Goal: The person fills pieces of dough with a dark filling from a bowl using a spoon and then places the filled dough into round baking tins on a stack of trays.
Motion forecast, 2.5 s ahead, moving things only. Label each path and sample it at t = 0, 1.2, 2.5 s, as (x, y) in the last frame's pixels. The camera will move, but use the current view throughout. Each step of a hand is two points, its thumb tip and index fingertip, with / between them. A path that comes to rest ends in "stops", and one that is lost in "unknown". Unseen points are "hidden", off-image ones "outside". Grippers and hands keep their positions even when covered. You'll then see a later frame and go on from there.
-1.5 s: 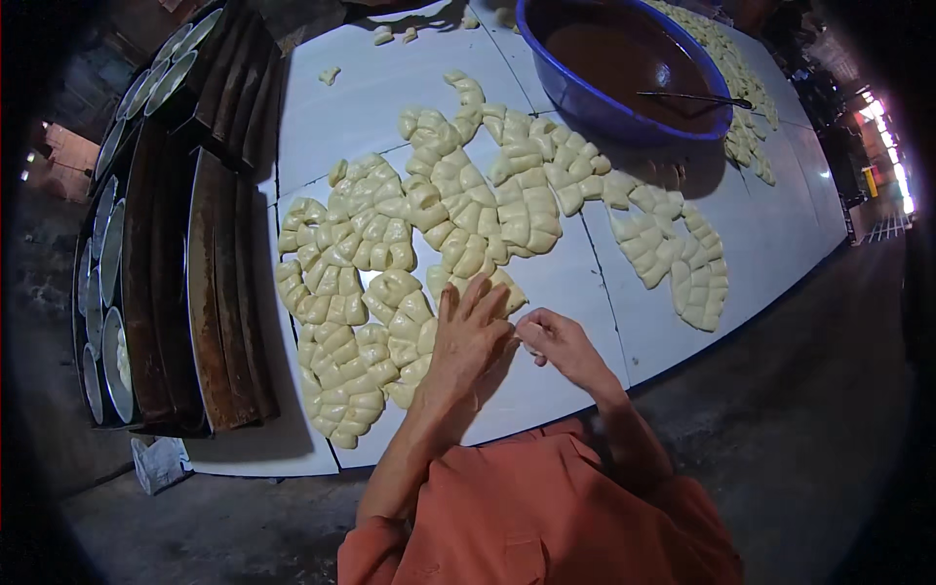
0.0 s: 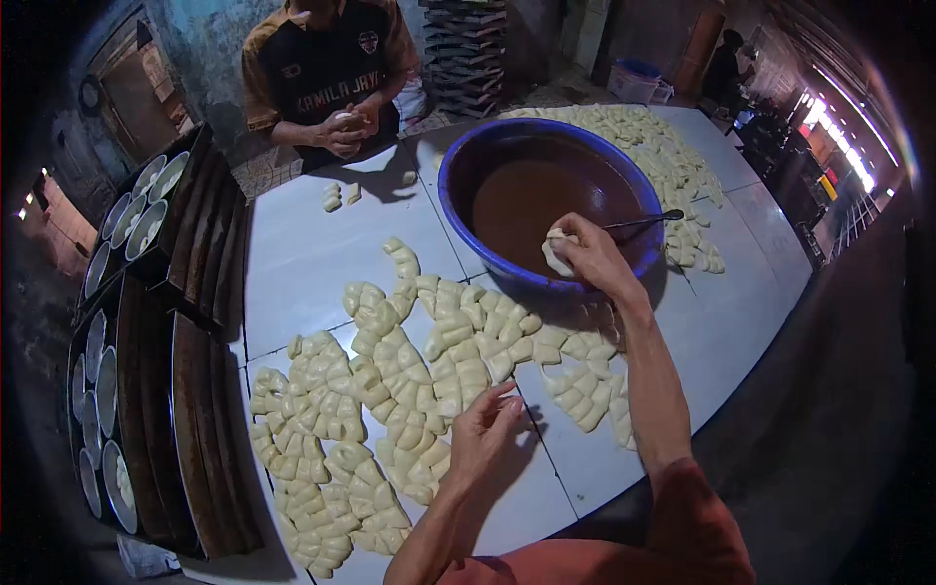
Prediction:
small pale dough piece: (557, 253) (475, 413) (517, 497)
left hand: (519, 406)/(512, 382) (471, 422)/(470, 406) (484, 491)/(479, 474)
right hand: (559, 249)/(558, 244) (488, 427)/(486, 407) (512, 503)/(517, 484)

